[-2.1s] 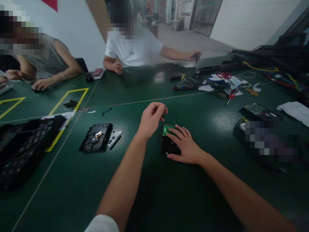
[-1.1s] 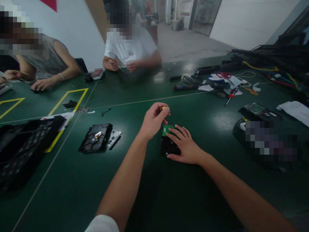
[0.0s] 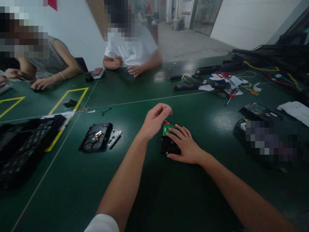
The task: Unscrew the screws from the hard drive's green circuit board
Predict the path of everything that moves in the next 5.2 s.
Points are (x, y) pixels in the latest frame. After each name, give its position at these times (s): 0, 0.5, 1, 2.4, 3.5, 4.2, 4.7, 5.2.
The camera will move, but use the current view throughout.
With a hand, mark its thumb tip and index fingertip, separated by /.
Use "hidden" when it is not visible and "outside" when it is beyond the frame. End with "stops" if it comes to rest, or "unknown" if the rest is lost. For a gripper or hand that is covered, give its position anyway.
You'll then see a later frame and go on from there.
left hand: (169, 108)/(171, 111) (167, 106)/(168, 109) (166, 105)/(171, 108) (169, 109)/(172, 108) (165, 107)/(168, 108) (170, 106)/(170, 110) (171, 108)/(165, 111) (166, 108)/(169, 110)

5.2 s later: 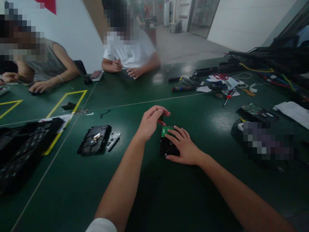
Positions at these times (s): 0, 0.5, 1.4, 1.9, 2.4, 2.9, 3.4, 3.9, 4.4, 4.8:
left hand: (164, 110)/(167, 112) (162, 110)/(165, 111) (164, 108)/(168, 112) (167, 110)/(167, 112) (170, 111)/(166, 112) (169, 111)/(167, 113) (174, 115)/(166, 113) (165, 109)/(170, 108) (169, 114)/(171, 111) (167, 110)/(170, 109)

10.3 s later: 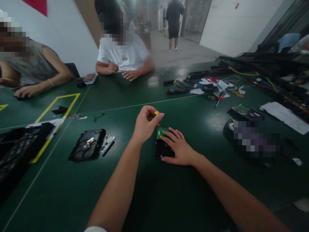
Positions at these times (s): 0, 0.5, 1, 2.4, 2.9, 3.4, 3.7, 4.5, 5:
left hand: (163, 114)/(157, 111) (158, 111)/(161, 112) (162, 113)/(157, 113) (162, 113)/(157, 112) (159, 112)/(162, 111) (160, 112)/(163, 110) (159, 112)/(160, 111) (161, 113)/(159, 111) (160, 112)/(163, 112)

